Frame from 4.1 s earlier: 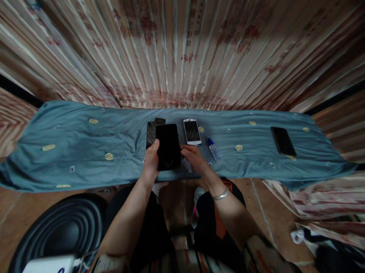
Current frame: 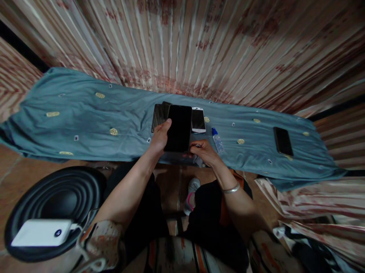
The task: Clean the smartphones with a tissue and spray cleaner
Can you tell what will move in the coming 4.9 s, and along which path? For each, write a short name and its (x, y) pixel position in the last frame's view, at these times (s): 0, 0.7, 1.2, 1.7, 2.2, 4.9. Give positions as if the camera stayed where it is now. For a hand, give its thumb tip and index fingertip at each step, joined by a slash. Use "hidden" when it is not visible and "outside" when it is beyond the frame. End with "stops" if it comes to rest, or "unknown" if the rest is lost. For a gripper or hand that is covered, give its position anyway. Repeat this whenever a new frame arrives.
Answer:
right hand: (185, 150)/(188, 155) (189, 144)/(191, 148) (188, 146)/(191, 150) (187, 147)/(191, 151) (185, 151)/(189, 153) (186, 141)/(184, 136)

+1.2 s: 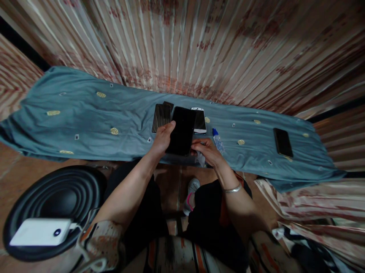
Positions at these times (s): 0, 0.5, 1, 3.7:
right hand: (189, 146)/(191, 150) (188, 147)/(191, 151) (186, 151)/(189, 153) (187, 141)/(185, 137)

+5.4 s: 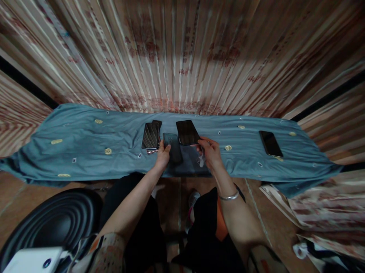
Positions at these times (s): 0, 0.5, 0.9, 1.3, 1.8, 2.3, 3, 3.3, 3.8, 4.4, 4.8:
dark blue smartphone: (188, 133) (188, 132) (186, 132) (185, 132) (175, 130) (158, 134) (161, 140) (168, 145) (161, 142) (160, 142) (166, 150)
translucent gray phone case: (173, 148) (173, 147) (173, 145) (174, 148) (161, 140) stops
white tissue: (201, 159) (202, 158) (199, 157) (200, 157) (190, 159) (184, 154) (174, 148) (180, 145) (164, 137) (158, 135) (168, 130)
left hand: (170, 144)/(165, 136) (170, 145)/(163, 136) (171, 146)/(166, 135) (174, 147)/(167, 134) (166, 131)/(166, 129) (160, 135)/(157, 141) (155, 135)/(165, 138) (163, 141)/(170, 143) (154, 140)/(162, 138) (156, 140)/(161, 138) (163, 144)/(168, 144)
right hand: (198, 140)/(197, 142) (198, 138)/(197, 138) (195, 136)/(195, 138) (196, 136)/(195, 136) (184, 138)/(181, 136) (160, 153)/(160, 141) (180, 136)/(176, 128) (179, 131)/(182, 125) (165, 143)/(168, 127) (161, 147)/(155, 137) (172, 140)/(164, 128)

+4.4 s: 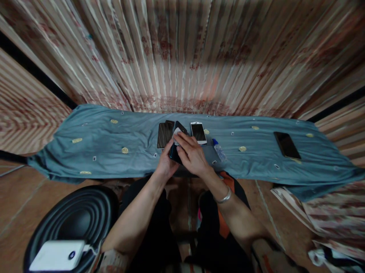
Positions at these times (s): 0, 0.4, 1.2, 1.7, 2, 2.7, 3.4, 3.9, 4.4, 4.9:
dark blue smartphone: (177, 141) (184, 149) (183, 147) (182, 147) (181, 149) (183, 150) stops
white tissue: (177, 135) (186, 130) (188, 132) (187, 131) (184, 129) (186, 129) (188, 133) stops
left hand: (173, 140)/(179, 138) (181, 143)/(186, 143) (181, 145)/(185, 147) (181, 144)/(185, 146) (181, 144)/(184, 145) stops
right hand: (180, 146)/(173, 136) (190, 139)/(182, 128) (191, 140)/(185, 126) (190, 142)/(184, 127) (187, 143)/(181, 128) (189, 142)/(183, 126) (191, 140)/(186, 126) stops

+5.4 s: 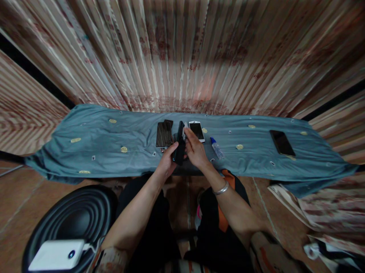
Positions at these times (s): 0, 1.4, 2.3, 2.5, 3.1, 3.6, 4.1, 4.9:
left hand: (179, 141)/(182, 144) (170, 137)/(177, 138) (179, 141)/(181, 142) (178, 141)/(179, 140) (184, 144)/(186, 146) (181, 142)/(184, 144) (176, 139)/(180, 140) (170, 136)/(176, 138)
right hand: (187, 141)/(182, 128) (183, 146)/(176, 133) (185, 146)/(175, 134) (184, 146)/(174, 137) (193, 138)/(188, 124) (192, 138)/(188, 127) (186, 142)/(182, 131) (185, 145)/(178, 135)

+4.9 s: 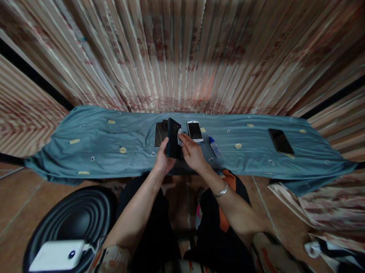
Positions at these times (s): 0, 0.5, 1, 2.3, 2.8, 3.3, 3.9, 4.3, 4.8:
dark blue smartphone: (173, 139) (173, 139) (171, 137) (173, 142) (176, 136) (171, 136) (165, 136) (166, 136) (172, 137)
white tissue: (180, 137) (179, 137) (177, 137) (178, 142) (172, 145) (172, 145) (176, 150) (180, 151) (181, 149)
right hand: (183, 145)/(176, 135) (182, 145)/(175, 136) (182, 145)/(174, 137) (182, 148)/(172, 142) (178, 150)/(167, 144) (178, 151)/(167, 146) (177, 151)/(171, 148) (179, 149)/(176, 145) (180, 147)/(178, 143)

